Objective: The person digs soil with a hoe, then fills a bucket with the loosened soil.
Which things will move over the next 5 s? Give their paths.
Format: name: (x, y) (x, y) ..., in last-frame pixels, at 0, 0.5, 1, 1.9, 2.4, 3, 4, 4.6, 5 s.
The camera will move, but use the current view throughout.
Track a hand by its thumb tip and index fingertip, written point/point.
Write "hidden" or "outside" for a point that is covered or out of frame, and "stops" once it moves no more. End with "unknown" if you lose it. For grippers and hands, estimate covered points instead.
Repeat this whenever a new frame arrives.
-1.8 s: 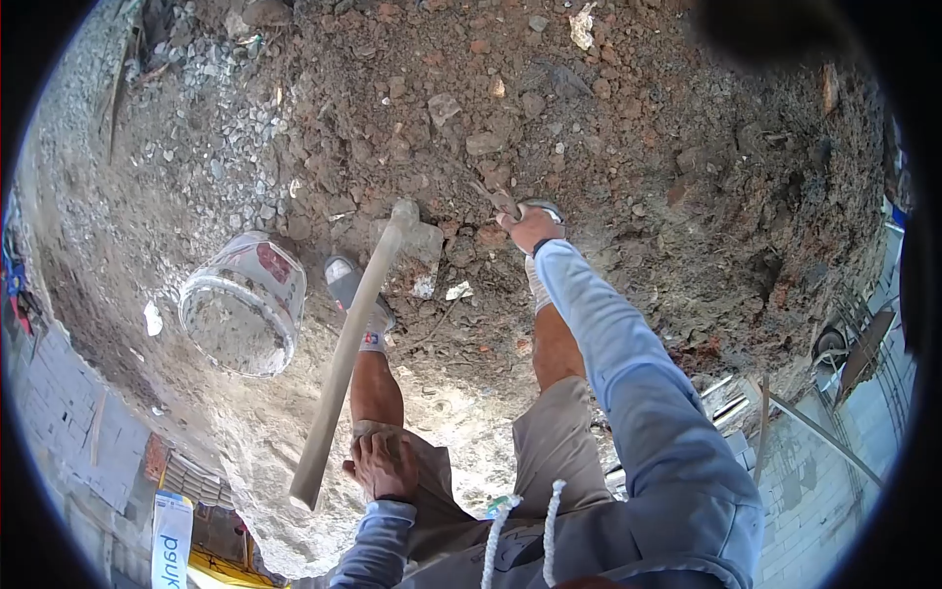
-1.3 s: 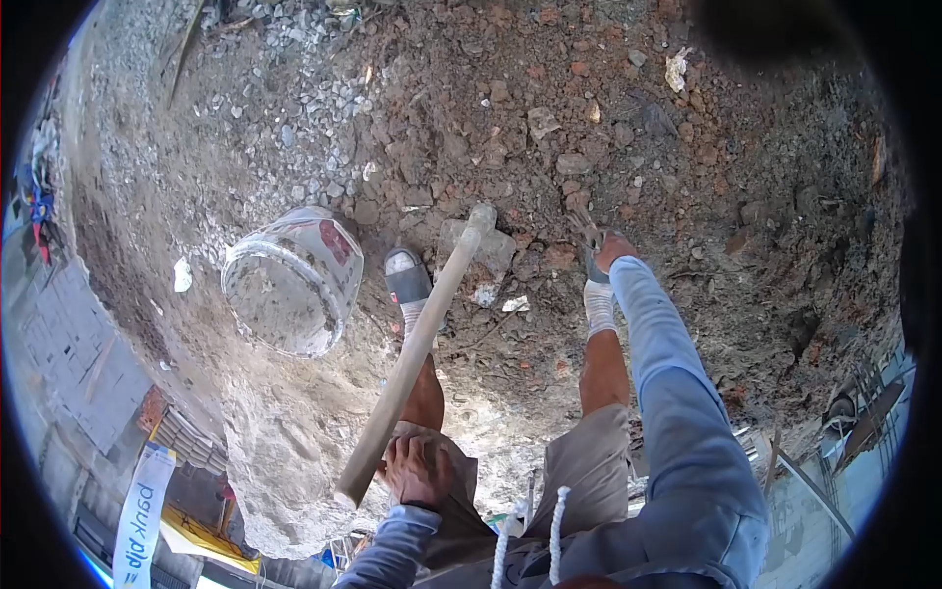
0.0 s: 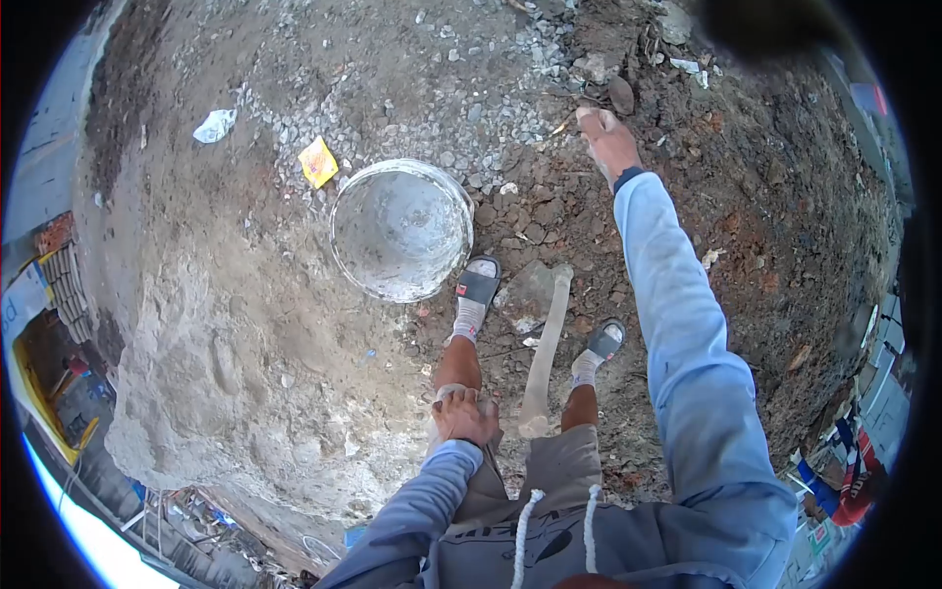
hoe with wooden handle: (548, 342) (550, 349) (546, 349) (703, 327) (703, 300) (706, 302) (776, 253) (727, 186) (692, 246)
white cement-stained bucket: (400, 231) (401, 228) (395, 228) (579, 340) (609, 313) (560, 116) stops
left hand: (492, 406)/(472, 393) (372, 285)/(377, 291) (388, 290)/(388, 286) (541, 368)/(516, 359) (566, 357)/(551, 352) (545, 159)/(539, 168) (697, 365)/(693, 353) (716, 249)/(712, 255) (661, 348)/(658, 355)
right hand: (580, 112)/(588, 115) (540, 324)/(541, 329) (544, 312)/(545, 315) (712, 286)/(712, 289) (707, 265)/(705, 264) (708, 265)/(708, 267) (777, 231)/(774, 236) (721, 148)/(719, 155) (684, 228)/(685, 231)

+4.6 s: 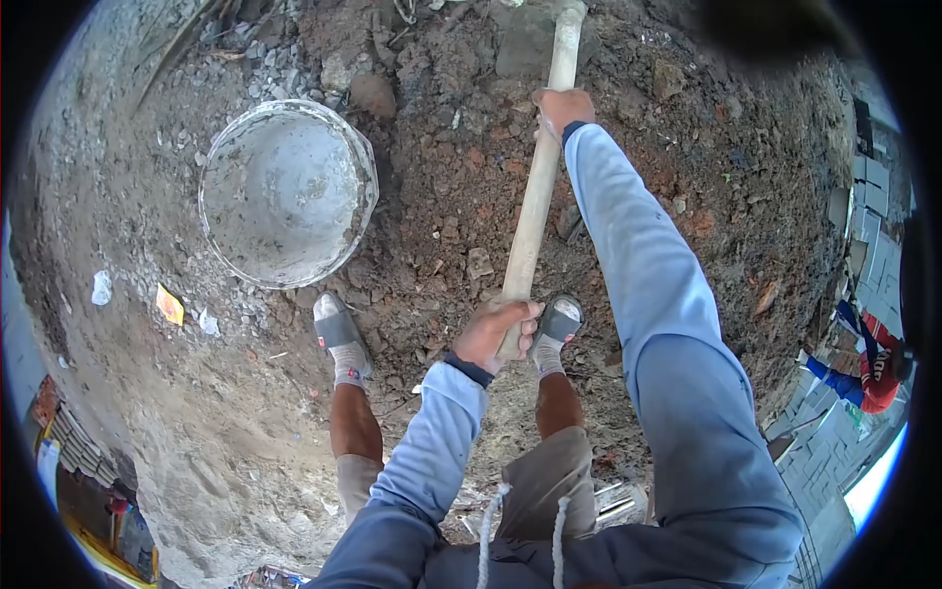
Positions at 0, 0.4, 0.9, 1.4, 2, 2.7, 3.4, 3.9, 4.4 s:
hoe with wooden handle: (543, 169) (518, 279) (609, 165) (514, 192) (492, 343) (517, 420) (318, 327) (570, 160) (429, 166)
left hand: (529, 306)/(526, 312) (492, 438)/(495, 441) (539, 335)/(528, 338) (507, 318)/(507, 337) (498, 473)/(501, 485) (518, 563)/(516, 555) (279, 515)/(270, 492) (451, 376)/(467, 334) (440, 320)/(443, 313)
right hand: (535, 95)/(543, 103) (505, 247)/(516, 245) (603, 106)/(615, 106) (501, 139)/(512, 144) (474, 291)/(475, 286) (509, 332)/(513, 326) (222, 434)/(247, 398) (643, 39)/(638, 43) (412, 96)/(437, 97)

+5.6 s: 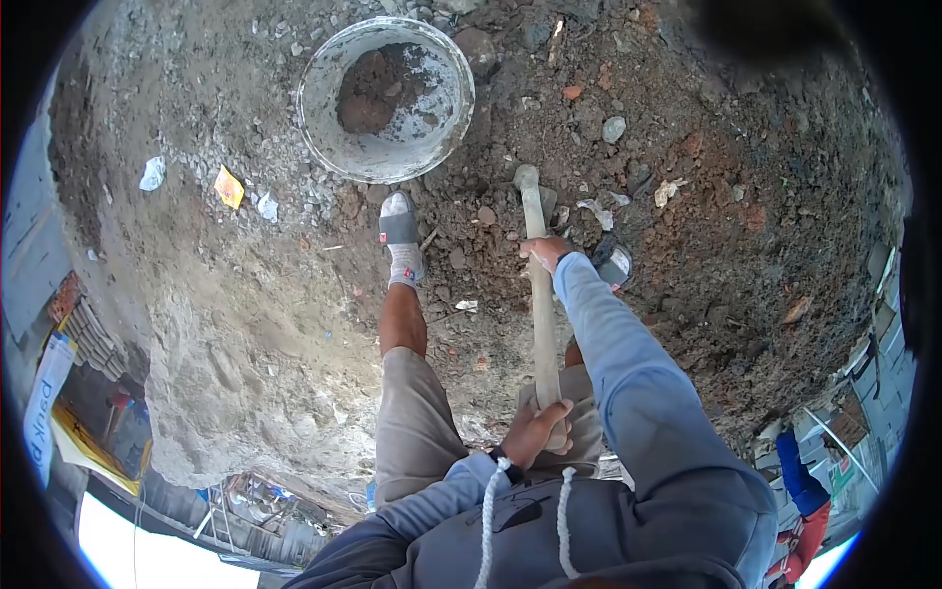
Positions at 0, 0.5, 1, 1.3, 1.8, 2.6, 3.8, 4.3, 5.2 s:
hoe with wooden handle: (542, 287) (545, 324) (520, 171) (690, 150) (583, 223) (665, 233) (516, 333) (553, 326) (594, 193)
left hand: (564, 398)/(562, 404) (436, 507)/(445, 465) (360, 357)/(354, 338) (606, 286)/(611, 269) (536, 348)/(536, 345) (574, 354)/(573, 350) (524, 423)/(519, 428) (479, 490)/(494, 460) (493, 338)/(505, 314)
right hand: (520, 249)/(527, 253) (569, 247)/(574, 248) (419, 227)/(429, 205) (726, 71)/(722, 73) (589, 175)/(585, 181) (667, 200)/(671, 201) (505, 286)/(505, 289) (567, 247)/(569, 246) (620, 123)/(626, 125)

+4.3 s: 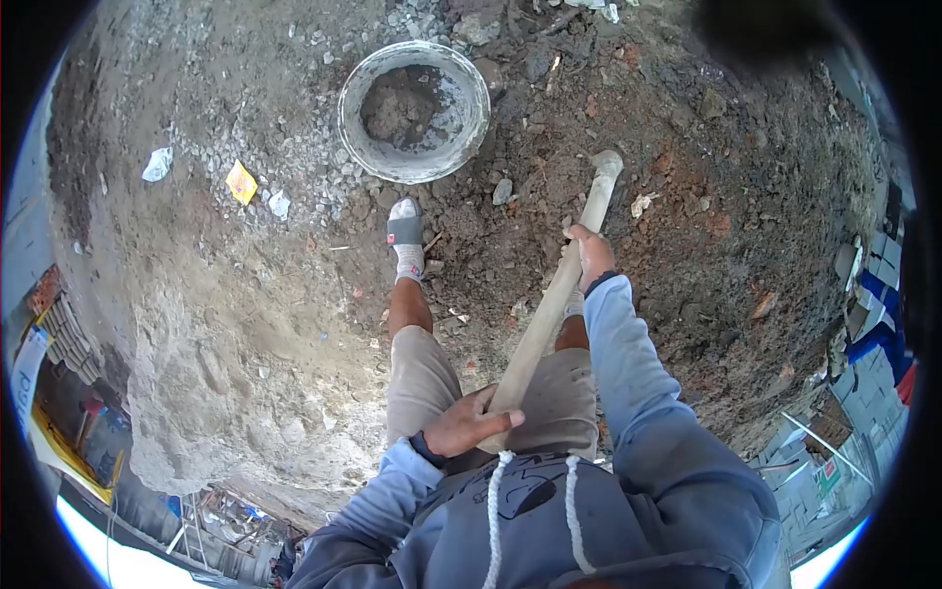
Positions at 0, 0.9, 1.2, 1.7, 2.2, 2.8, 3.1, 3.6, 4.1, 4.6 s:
hoe with wooden handle: (564, 283) (592, 183) (481, 236) (495, 310) (542, 314) (431, 230) (502, 207) (636, 291) (530, 344) (553, 352)
left hand: (518, 414)/(522, 399) (518, 293)/(524, 277) (477, 347)/(481, 342) (509, 395)/(509, 399) (557, 391)/(561, 396) (305, 373)/(304, 345) (357, 321)/(361, 296) (586, 348)/(588, 346) (526, 399)/(523, 401) (552, 413)/(543, 410)
right hand: (568, 230)/(569, 232) (610, 136)/(613, 138) (473, 201)/(484, 207) (482, 295)/(487, 296) (521, 283)/(524, 288) (393, 232)/(409, 225) (470, 205)/(480, 200) (659, 251)/(656, 251) (533, 308)/(529, 307) (562, 303)/(560, 304)

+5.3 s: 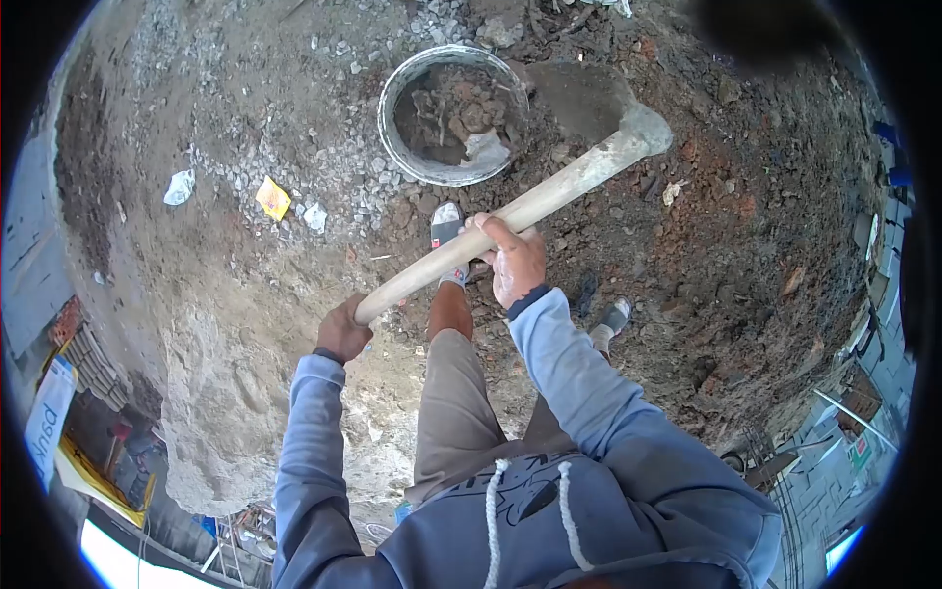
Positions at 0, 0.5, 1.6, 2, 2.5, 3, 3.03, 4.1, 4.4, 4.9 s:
hoe with wooden handle: (530, 208) (708, 279) (571, 327) (604, 306) (510, 224) (666, 337) (666, 336) (513, 363) (531, 368) (544, 355)
left hand: (366, 330)/(369, 305) (617, 370)/(621, 342) (595, 390)/(590, 395) (570, 423)/(563, 396) (359, 367)/(361, 345) (607, 458)/(614, 431) (605, 455)/(612, 428) (531, 434)/(533, 434) (549, 432)/(552, 438) (488, 470)/(493, 440)
right hand: (485, 222)/(483, 219) (723, 252)/(720, 250) (552, 294)/(551, 297) (607, 257)/(606, 260) (472, 234)/(474, 231) (671, 294)/(670, 289) (670, 295)/(668, 290) (502, 339)/(509, 343) (516, 332)/(517, 332) (547, 311)/(555, 305)

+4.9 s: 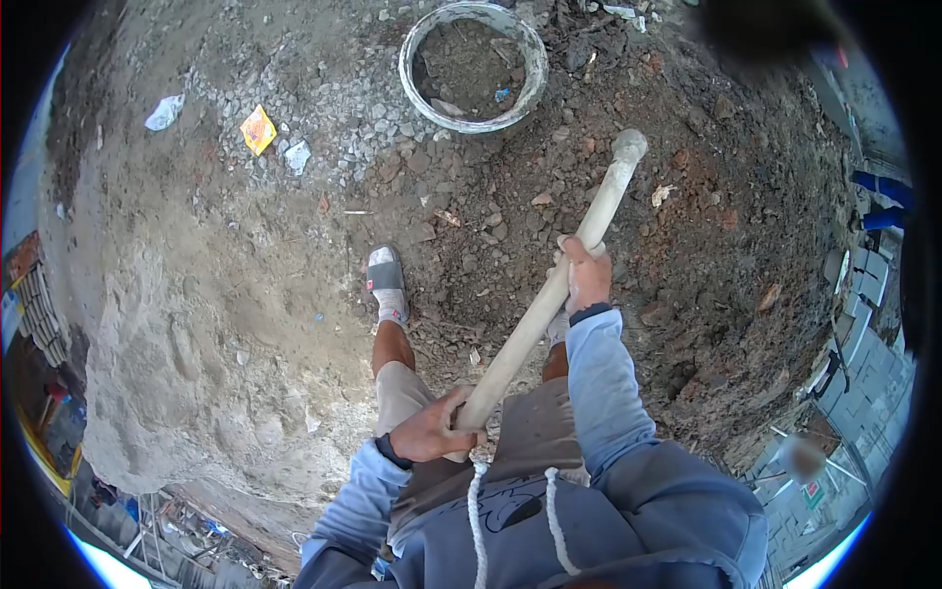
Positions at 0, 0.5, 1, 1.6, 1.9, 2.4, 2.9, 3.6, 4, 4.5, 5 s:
hoe with wooden handle: (562, 283) (597, 175) (567, 278) (544, 330) (580, 313) (525, 180) (692, 246) (522, 362) (544, 360) (601, 293) (599, 142)
left hand: (482, 436)/(487, 398) (483, 318)/(478, 291) (565, 356)/(565, 360) (566, 379)/(565, 388) (602, 384)/(601, 386) (401, 359)/(399, 332) (611, 370)/(613, 347) (519, 431)/(518, 433) (563, 406)/(561, 418) (545, 454)/(542, 416) (450, 333)/(444, 293)
right hand: (565, 238)/(570, 239) (574, 174)/(588, 164) (560, 242)/(561, 247) (528, 303)/(530, 307) (565, 272)/(565, 276) (484, 196)/(513, 193) (701, 215)/(706, 209) (510, 343)/(512, 348) (530, 331)/(528, 336) (595, 249)/(600, 248) (568, 140)/(581, 137)

